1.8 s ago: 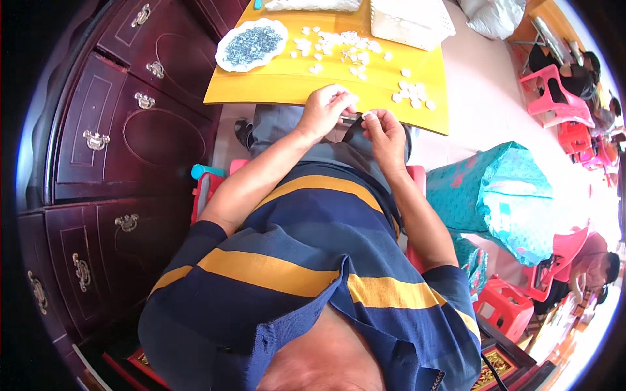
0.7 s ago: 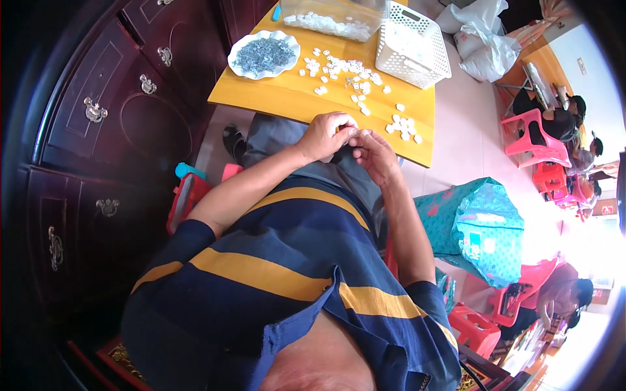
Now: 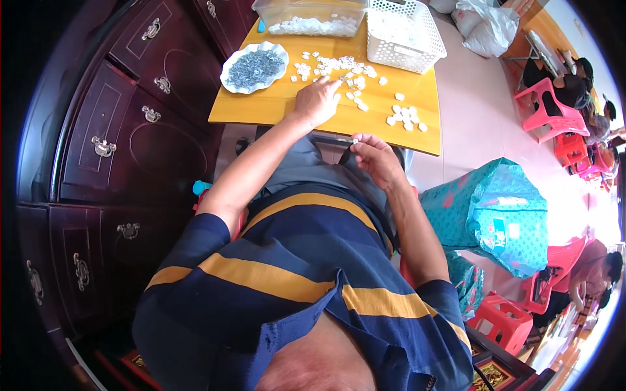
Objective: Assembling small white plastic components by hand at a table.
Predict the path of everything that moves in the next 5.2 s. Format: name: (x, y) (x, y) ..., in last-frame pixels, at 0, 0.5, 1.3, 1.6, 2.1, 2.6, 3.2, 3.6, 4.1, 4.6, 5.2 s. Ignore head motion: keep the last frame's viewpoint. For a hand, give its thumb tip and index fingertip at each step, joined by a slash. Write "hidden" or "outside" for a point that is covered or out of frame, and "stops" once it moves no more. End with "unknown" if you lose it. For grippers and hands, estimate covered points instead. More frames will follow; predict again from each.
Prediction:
small white plastic housing: (355, 141) (357, 140) (354, 141) (355, 139) (354, 136) (355, 136) (358, 133) (368, 129) stops
tiny white plastic insert: hidden hidden hidden hidden hidden hidden hidden hidden (357, 101) (354, 120) (353, 125)
left hand: (338, 95)/(339, 83) (338, 102)/(339, 93) (340, 132)/(335, 132) (344, 122)/(342, 124) (350, 127)/(350, 131) (352, 129)/(350, 132) (354, 128)/(352, 129) (362, 104)/(363, 99) (360, 111)/(359, 107) (352, 127)/(355, 122) (350, 128)/(353, 124)
right hand: (357, 145)/(355, 140) (359, 142)/(356, 138) (362, 138)/(360, 138) (357, 139)/(355, 139) (357, 138)/(355, 137) (357, 137)/(356, 137) (358, 137)/(358, 137) (369, 132)/(368, 131) (369, 131)/(368, 131) (363, 135)/(362, 134) (367, 133)/(366, 133)

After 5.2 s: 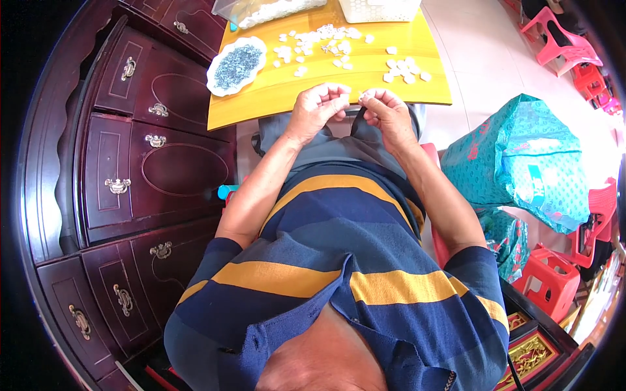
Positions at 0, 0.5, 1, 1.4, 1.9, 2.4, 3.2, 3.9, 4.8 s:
small white plastic housing: (363, 96) (355, 102) stops
left hand: (344, 97)/(348, 92) (342, 100)/(345, 95) (345, 104)/(348, 94) (346, 104)/(348, 93) (346, 104)/(349, 93) (346, 103)/(349, 93) (347, 104)/(349, 95) (357, 117)/(355, 94) (356, 111)/(356, 103)
right hand: (365, 97)/(365, 97) (357, 104)/(358, 102) stops

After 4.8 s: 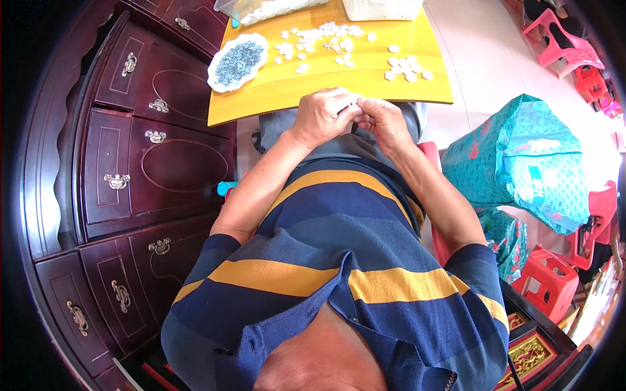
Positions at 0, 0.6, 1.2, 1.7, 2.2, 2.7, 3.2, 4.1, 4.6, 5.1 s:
small white plastic housing: (356, 102) (353, 106) (353, 110) (355, 110) (356, 107) (358, 104) (360, 106) (355, 63) hidden hidden
left hand: (357, 108)/(357, 100) (354, 87)/(351, 87) (339, 57)/(336, 56) (343, 49)/(341, 50) (339, 46)/(335, 44) (353, 106)/(348, 102) (349, 106)/(345, 105) (337, 97)/(336, 98) (327, 90)/(327, 93) (310, 80)/(311, 84)
right hand: (361, 100)/(355, 103) (363, 101)/(355, 109) (358, 104)/(352, 112) (359, 104)/(353, 112) (360, 103)/(354, 112) (360, 102)/(353, 107) (361, 106)/(357, 110) (359, 57)/(361, 56) (337, 53)/(337, 50) (308, 65)/(310, 60)

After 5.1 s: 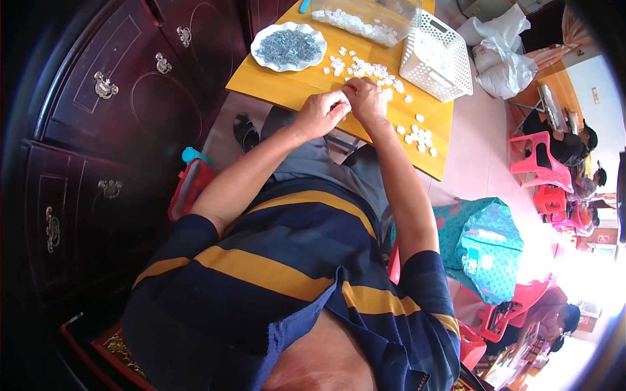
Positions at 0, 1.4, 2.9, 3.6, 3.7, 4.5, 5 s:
small white plastic housing: hidden (354, 141) (356, 142) (354, 144) (354, 144) (361, 137) (366, 136)
left hand: (348, 106)/(345, 109) (355, 125)/(352, 128) (355, 136)/(352, 136) (355, 136)/(353, 137) (355, 136)/(354, 137) (347, 107)/(347, 108) (336, 75)/(338, 69)
right hand: (345, 89)/(348, 85) (358, 142)/(353, 138) (359, 142)/(365, 139) (357, 142)/(365, 143) (356, 142)/(365, 143) (362, 137)/(372, 139) (368, 135)/(376, 138)

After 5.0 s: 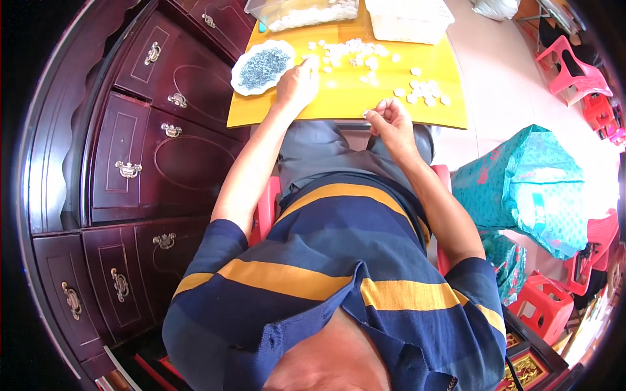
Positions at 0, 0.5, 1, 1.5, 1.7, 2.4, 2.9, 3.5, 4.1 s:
small white plastic housing: (367, 113) (368, 113) (368, 112) (369, 111) (367, 111) (359, 126) (363, 120) (358, 125) (358, 125)
tiny white plastic insert: hidden hidden (330, 78) (357, 117) (349, 110) (349, 119) (340, 104) (348, 107) (355, 115)
left hand: (316, 70)/(316, 64) (319, 70)/(316, 73) (337, 83)/(334, 84) (360, 121)/(361, 113) (351, 116)/(350, 110) (348, 124)/(349, 115) (338, 107)/(344, 103) (343, 111)/(347, 108) (350, 115)/(355, 112)

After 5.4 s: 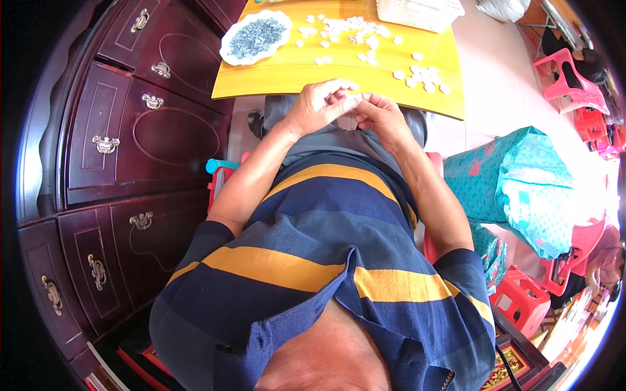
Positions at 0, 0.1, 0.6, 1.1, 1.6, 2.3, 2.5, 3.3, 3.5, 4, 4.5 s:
small white plastic housing: (356, 99) (351, 100) (351, 100) (351, 100) (351, 100) (375, 85) (372, 85) (380, 82) (388, 84) (415, 91) (417, 90)
left hand: (353, 101)/(355, 90) (357, 111)/(358, 93) (354, 108)/(355, 96) (353, 105)/(356, 96) (353, 106)/(354, 97) (330, 45)/(333, 27) (331, 36)/(337, 20) (339, 38)/(341, 29) (351, 25)/(351, 19) (354, 25)/(353, 22) (350, 19)/(348, 19)
right hand: (356, 100)/(353, 104) (357, 99)/(353, 102) (361, 98)/(354, 99) (359, 99)/(352, 99) (357, 101)/(351, 102) (383, 83)/(374, 89) (380, 82)/(372, 88) (388, 79)/(380, 84) (397, 81)/(390, 87) (420, 86)/(423, 92) (422, 85)/(425, 93)

